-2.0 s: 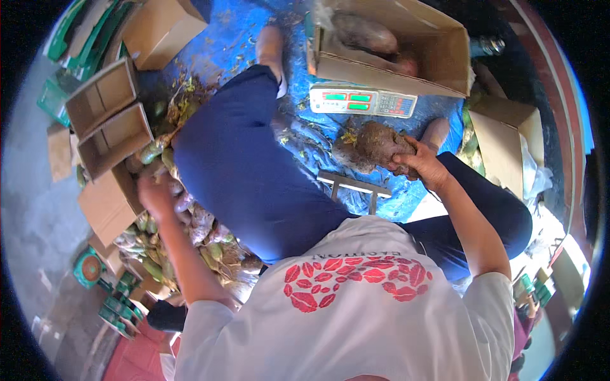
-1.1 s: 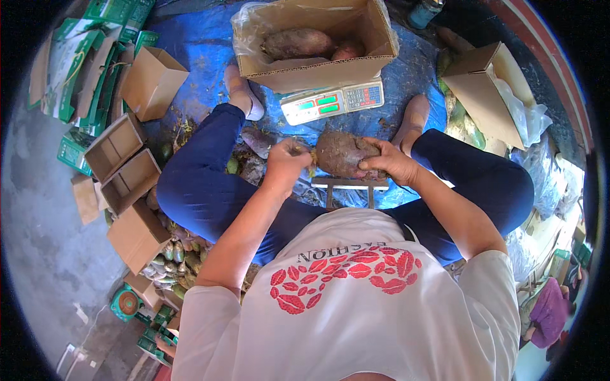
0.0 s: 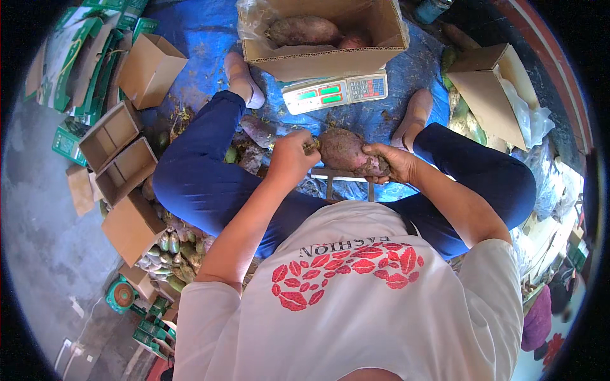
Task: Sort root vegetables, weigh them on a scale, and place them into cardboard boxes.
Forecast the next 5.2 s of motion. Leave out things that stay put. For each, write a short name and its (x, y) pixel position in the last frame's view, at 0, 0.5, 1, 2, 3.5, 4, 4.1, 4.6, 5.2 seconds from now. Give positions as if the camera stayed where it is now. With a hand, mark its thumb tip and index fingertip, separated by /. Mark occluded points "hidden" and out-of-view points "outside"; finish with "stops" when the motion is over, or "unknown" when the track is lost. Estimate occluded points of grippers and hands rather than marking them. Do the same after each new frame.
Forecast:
large muddy sweet potato: (350, 153) (353, 154) (352, 153) (354, 152) (355, 147) (353, 152) (354, 153) (353, 152) (338, 156)
left hand: (317, 152)/(310, 148) (307, 165)/(305, 155) (315, 149)/(317, 149) (313, 160)/(313, 151) (320, 156)/(319, 153) (310, 153)/(309, 150) (304, 153)/(299, 150) (316, 155)/(316, 156) (337, 167)/(326, 139)
right hand: (365, 148)/(362, 166) (373, 156)/(356, 151) (370, 161)/(357, 144) (380, 156)/(358, 144) (377, 154)/(360, 139) (377, 156)/(356, 144) (377, 156)/(356, 145) (371, 159)/(359, 143) (358, 179)/(344, 137)

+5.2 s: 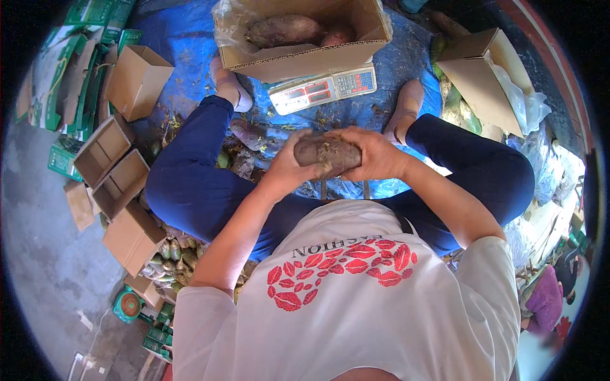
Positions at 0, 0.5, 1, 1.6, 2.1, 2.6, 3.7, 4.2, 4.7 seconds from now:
large muddy sweet potato: (327, 155) (323, 170) (328, 157) (323, 155) (327, 161) (326, 6) (318, 32) stops
left hand: (327, 167)/(314, 139) (299, 147)/(304, 150) (291, 135)/(300, 144) (314, 158)/(305, 133) (295, 134)/(302, 141) (310, 143)/(309, 142) (289, 133)/(297, 144) (300, 147)/(293, 150) (286, 127)/(289, 136)
right hand: (349, 178)/(331, 136) (348, 187)/(328, 146) (356, 178)/(335, 134) (361, 176)/(349, 141) (345, 187)/(338, 146) (341, 17)/outside (396, 124)/(397, 128) (392, 142)/(398, 140) (384, 111)/(389, 111)

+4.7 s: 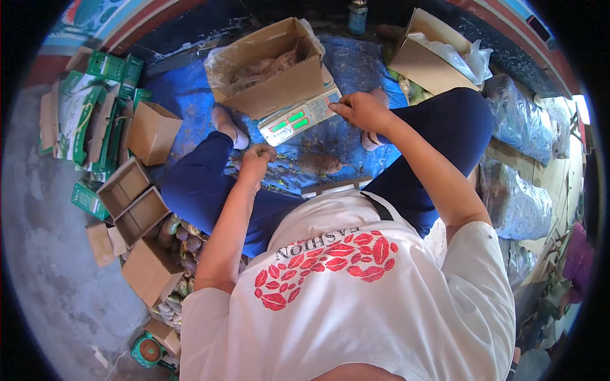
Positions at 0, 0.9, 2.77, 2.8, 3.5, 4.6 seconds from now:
large muddy sweet potato: (277, 67) (274, 69) (286, 83) (286, 82) (262, 28) (283, 68)
left hand: (272, 146)/(276, 155) (260, 79)/(257, 79) (264, 106)/(268, 105) (265, 106)/(268, 104) (268, 106)/(271, 104) (270, 106)/(273, 105)
right hand: (335, 108)/(344, 111) (290, 66)/(282, 60) (295, 79)/(274, 80) (297, 78)/(273, 77) (277, 44)/(264, 11) (309, 64)/(289, 54)

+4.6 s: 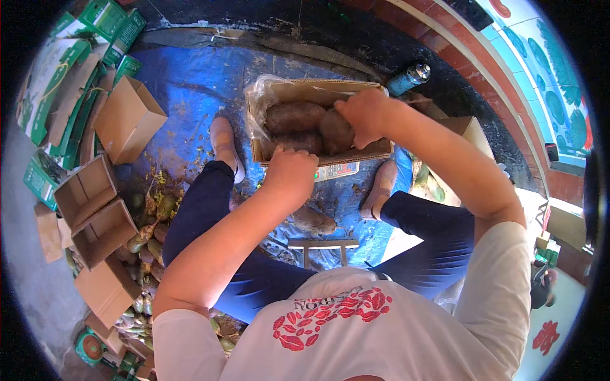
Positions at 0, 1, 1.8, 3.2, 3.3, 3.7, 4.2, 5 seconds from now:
large muddy sweet potato: (336, 130) (329, 132) (340, 118) (349, 115) stops
clear plastic liner bag: (297, 122) (297, 122) (297, 122) (297, 122) (297, 122) (308, 123) (319, 119) (315, 118)
left hand: (307, 172)/(309, 170) (308, 174)/(310, 170) (309, 177)/(311, 174) (229, 89)/(227, 85) (223, 92)/(217, 91) (242, 96)/(248, 98) (267, 104)/(263, 98) (265, 107)/(271, 115)
right hand: (367, 141)/(346, 112) (338, 138)/(319, 118) (324, 142)/(314, 132) (401, 103)/(402, 103) (389, 102)/(388, 106) (389, 99)/(384, 103) (392, 87)/(389, 92) (366, 72)/(367, 67)

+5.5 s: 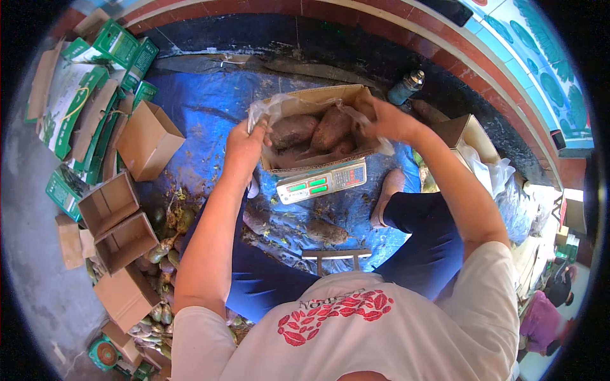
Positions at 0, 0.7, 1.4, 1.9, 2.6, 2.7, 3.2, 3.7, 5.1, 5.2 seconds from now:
clear plastic liner bag: (311, 134) (315, 137) (323, 133) (316, 130) (314, 133) (313, 134) (311, 122) (310, 122) (313, 131) (314, 130)
open cardboard box with plastic liner: (316, 130) (316, 130) (329, 128) (319, 123) (315, 123) (314, 123) (307, 125) (302, 126) (319, 127) (319, 126)
left hand: (266, 123)/(271, 131) (289, 113)/(297, 120) (285, 104)/(293, 112) (289, 105)/(293, 111) (298, 113)/(305, 111) (298, 115)/(304, 114) (295, 120)/(303, 122) (295, 120)/(305, 124) (284, 109)/(281, 96) (295, 111)/(291, 91)
right hand: (367, 127)/(362, 104) (353, 100)/(349, 101) (359, 92)/(354, 93) (352, 91)/(345, 92) (353, 117)/(348, 110) (346, 111)/(339, 103) (330, 140)/(315, 130) (329, 140)/(321, 135) (342, 88)/(350, 75) (339, 91)/(345, 79)

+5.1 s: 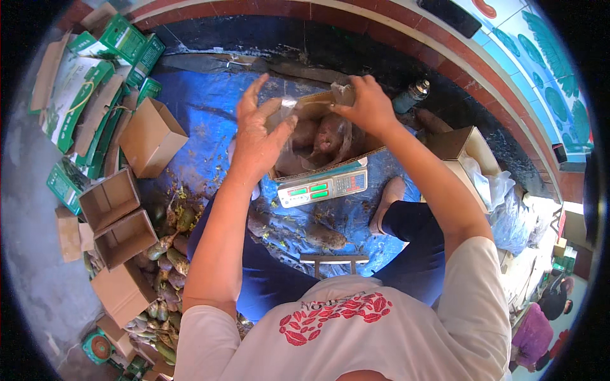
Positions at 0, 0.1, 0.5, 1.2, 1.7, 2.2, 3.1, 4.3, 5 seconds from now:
left hand: (290, 116)/(288, 102) (301, 118)/(298, 98) (344, 137)/(338, 101) (316, 112)/(325, 121) (316, 135)/(319, 127) (310, 144)/(303, 145) (326, 127)/(328, 128) (312, 125)/(315, 133) (319, 140)/(320, 131)
right hand: (348, 95)/(356, 83) (344, 98)/(351, 87) (353, 120)/(352, 109) (354, 110)/(352, 105) (322, 122)/(322, 126) (336, 101)/(330, 103) (336, 121)/(331, 126) (336, 121)/(337, 112) (340, 115)/(338, 112)

